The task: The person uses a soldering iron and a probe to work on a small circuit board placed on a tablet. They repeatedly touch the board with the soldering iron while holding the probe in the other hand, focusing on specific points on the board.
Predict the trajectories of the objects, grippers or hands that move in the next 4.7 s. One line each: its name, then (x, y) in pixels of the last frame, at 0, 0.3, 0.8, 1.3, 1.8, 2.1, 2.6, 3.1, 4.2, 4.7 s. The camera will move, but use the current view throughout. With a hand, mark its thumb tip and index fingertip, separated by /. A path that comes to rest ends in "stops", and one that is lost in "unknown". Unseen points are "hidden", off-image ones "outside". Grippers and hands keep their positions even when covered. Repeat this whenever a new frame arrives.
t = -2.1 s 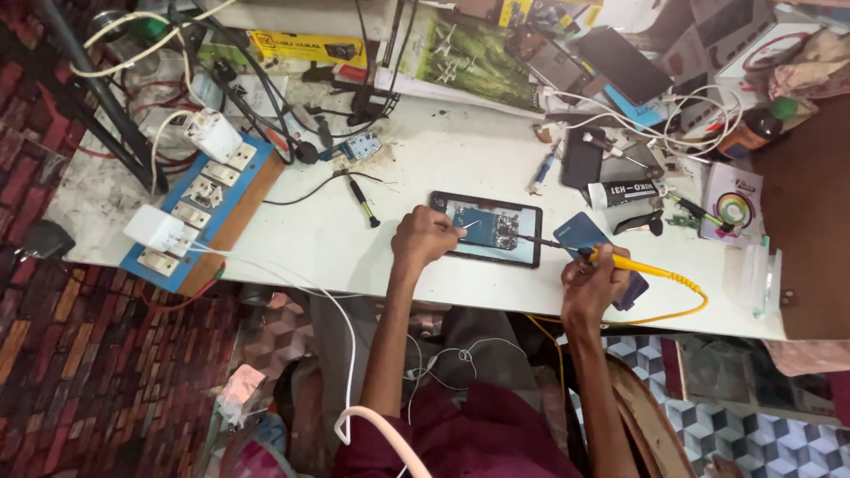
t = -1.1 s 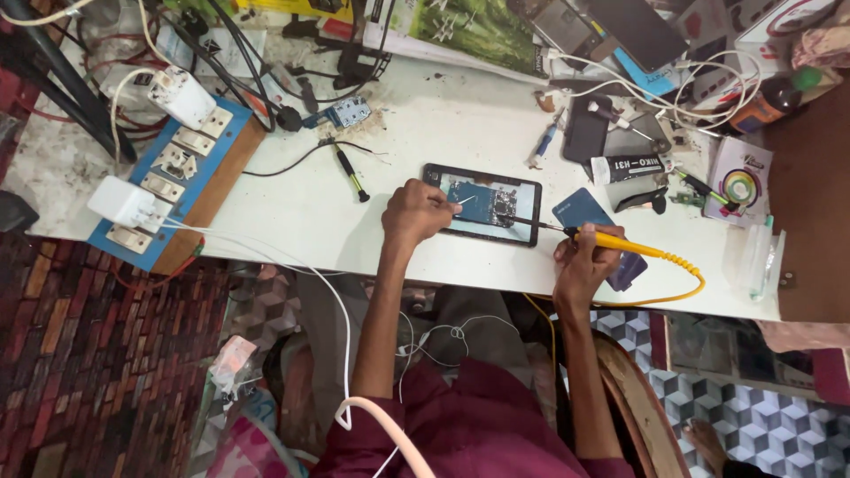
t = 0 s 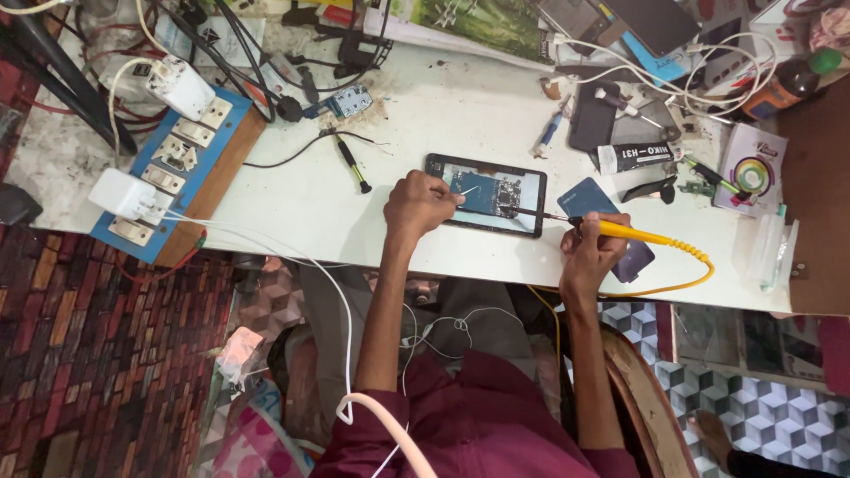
yellow soldering iron: (607, 228) (604, 231) (598, 231) (596, 232) (602, 230) (603, 230) (599, 226) (601, 224) (589, 220) (591, 225)
right hand: (594, 214)/(595, 223) (590, 215)/(594, 223) (582, 216)/(589, 224) (580, 217)/(586, 225) (588, 215)/(589, 223) (592, 214)/(590, 224) (584, 211)/(586, 217) (593, 207)/(586, 214) (576, 211)/(577, 210) (575, 212)/(576, 213)

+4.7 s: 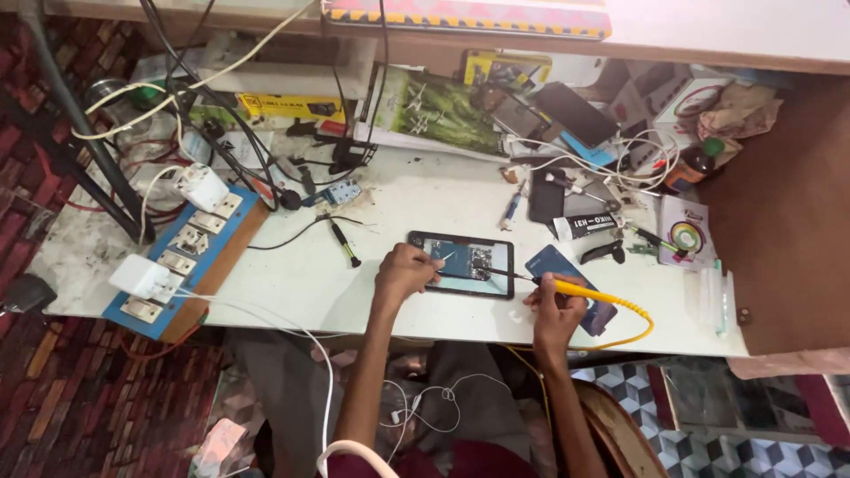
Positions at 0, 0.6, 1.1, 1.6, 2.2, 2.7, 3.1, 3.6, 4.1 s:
yellow soldering iron: (563, 287) (575, 291) stops
right hand: (547, 276)/(548, 278) (558, 276)/(561, 280) stops

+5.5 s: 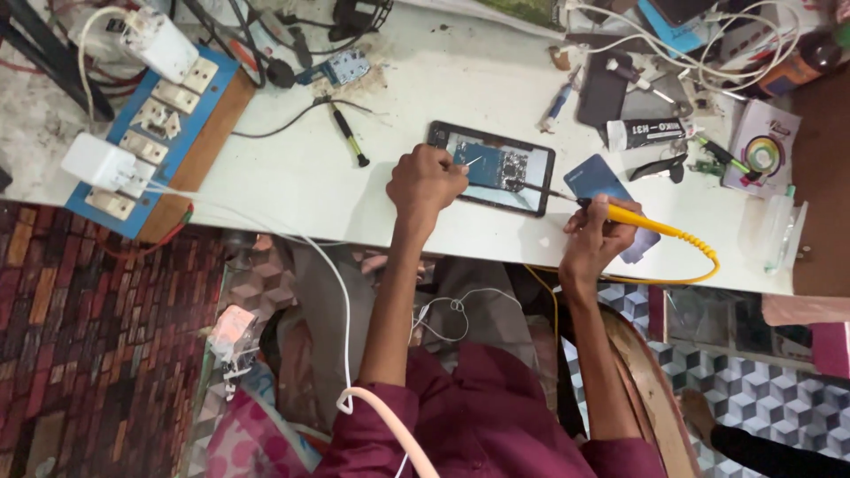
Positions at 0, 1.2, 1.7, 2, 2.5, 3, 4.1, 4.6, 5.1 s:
yellow soldering iron: (616, 214) (610, 219) (598, 220) (612, 220) (612, 207) (597, 201) stops
right hand: (602, 197)/(603, 203) (598, 201)/(600, 211) (585, 201)/(591, 213) (603, 200)/(598, 212) (600, 187)/(597, 198) (582, 186)/(586, 188) (577, 190)/(581, 193) (587, 188)/(588, 193) (585, 187)/(584, 191)

